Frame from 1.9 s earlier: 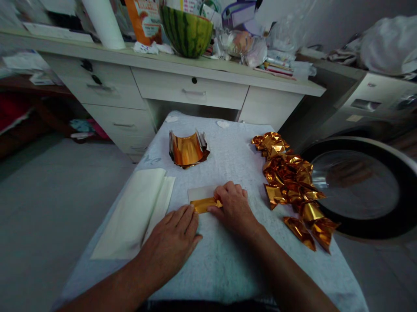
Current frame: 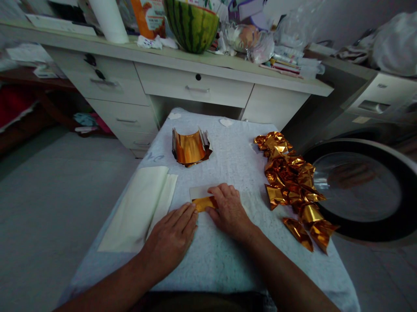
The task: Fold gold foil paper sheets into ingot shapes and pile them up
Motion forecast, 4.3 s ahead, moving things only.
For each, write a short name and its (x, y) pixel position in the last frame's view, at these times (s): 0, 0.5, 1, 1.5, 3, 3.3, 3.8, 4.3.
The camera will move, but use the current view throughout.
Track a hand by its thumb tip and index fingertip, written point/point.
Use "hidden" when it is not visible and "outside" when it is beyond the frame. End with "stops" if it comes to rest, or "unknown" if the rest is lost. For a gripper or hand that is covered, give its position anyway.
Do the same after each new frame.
left hand: (193, 224)/(198, 215) (201, 211)/(204, 206) (202, 206)/(203, 204) (196, 203)/(200, 205) (205, 205)/(207, 208) (207, 203)/(206, 207) stops
right hand: (210, 208)/(209, 193) (233, 206)/(223, 189) (226, 210)/(218, 200) (228, 202)/(221, 201) (216, 207)/(215, 206) (216, 204)/(215, 206) stops

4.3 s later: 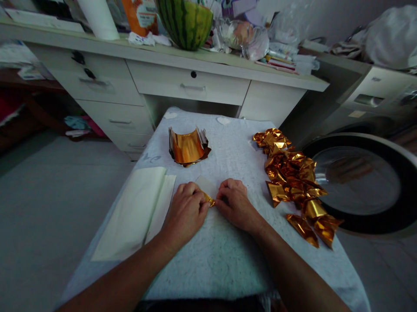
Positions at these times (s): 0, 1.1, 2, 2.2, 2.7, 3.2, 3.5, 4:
right hand: (216, 201)/(217, 203) (217, 202)/(218, 205) (220, 202)/(217, 185) (219, 201)/(218, 180) (213, 201)/(218, 172) (221, 203)/(216, 173) (225, 203)/(216, 173) (216, 201)/(219, 185)

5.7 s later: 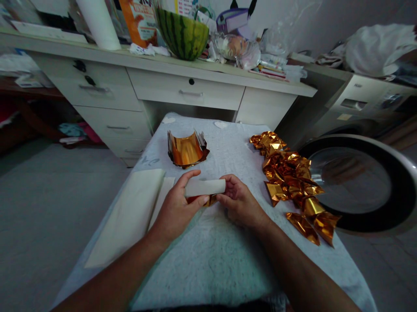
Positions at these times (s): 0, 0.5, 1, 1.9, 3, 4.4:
gold foil sheet with white backing: (206, 191) (210, 192) (214, 202) (216, 204) (216, 206) (213, 207)
left hand: (206, 194)/(199, 172) (205, 193)/(203, 175) (209, 208)/(216, 199) (207, 210)/(221, 198) (210, 209)/(221, 200) (209, 221)/(212, 215)
right hand: (217, 197)/(219, 186) (222, 186)/(225, 184) (223, 192)/(222, 191) (221, 197)/(217, 180) (225, 198)/(217, 196) (220, 213)/(215, 206)

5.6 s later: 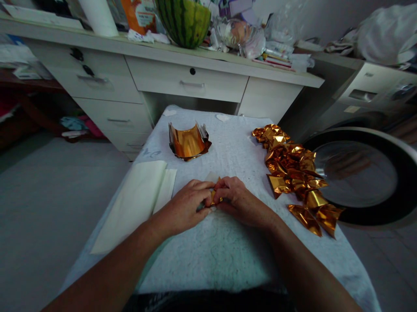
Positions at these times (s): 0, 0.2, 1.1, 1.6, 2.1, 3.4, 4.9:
left hand: (208, 209)/(208, 210) (207, 208)/(208, 212) (208, 201)/(206, 207) (206, 201)/(204, 207) (206, 201)/(203, 207) (205, 201)/(213, 196) (203, 204)/(212, 197)
right hand: (218, 204)/(216, 206) (218, 202)/(215, 205) (218, 198)/(218, 202) (218, 197)/(219, 202) (218, 197)/(218, 202) (212, 199)/(215, 194) (222, 199)/(213, 170)

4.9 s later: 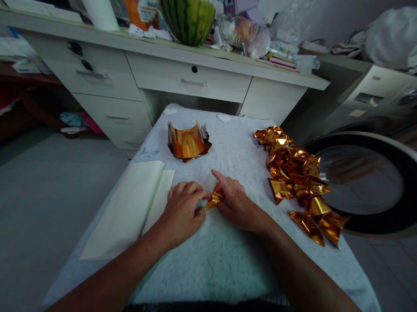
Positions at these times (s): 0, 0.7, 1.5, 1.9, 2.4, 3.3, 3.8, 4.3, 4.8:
gold foil sheet with white backing: (212, 195) (214, 191) (213, 186) (210, 186) (212, 179) (206, 186) (207, 192) (207, 194) (208, 195)
left hand: (201, 208)/(211, 201) (208, 203)/(212, 201) (206, 197)/(203, 170) (200, 182)/(187, 163) (200, 182)/(200, 179) (196, 187)/(207, 172) (200, 192)/(212, 181) (200, 192)/(212, 187) (201, 194)/(214, 184)
right hand: (221, 203)/(212, 173) (222, 189)/(217, 179) (222, 184)/(225, 183) (220, 197)/(225, 189) (218, 191)/(223, 183) (223, 200)/(213, 179) (215, 208)/(206, 206) (216, 207)/(206, 199) (215, 208)/(208, 191)

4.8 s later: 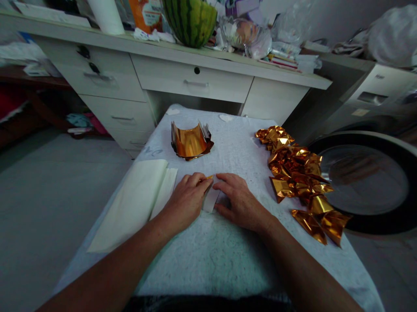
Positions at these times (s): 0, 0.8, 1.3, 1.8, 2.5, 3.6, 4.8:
left hand: (203, 192)/(216, 182) (201, 196)/(214, 185) (201, 195)/(212, 189) (203, 196)/(211, 191) (202, 199)/(214, 186) (203, 203)/(204, 193) (203, 204)/(200, 205)
right hand: (217, 205)/(210, 189) (210, 202)/(208, 204) (207, 199)/(209, 200) (206, 199)/(209, 200) (206, 198)/(209, 200) (208, 198)/(210, 199) (206, 202)/(210, 198)

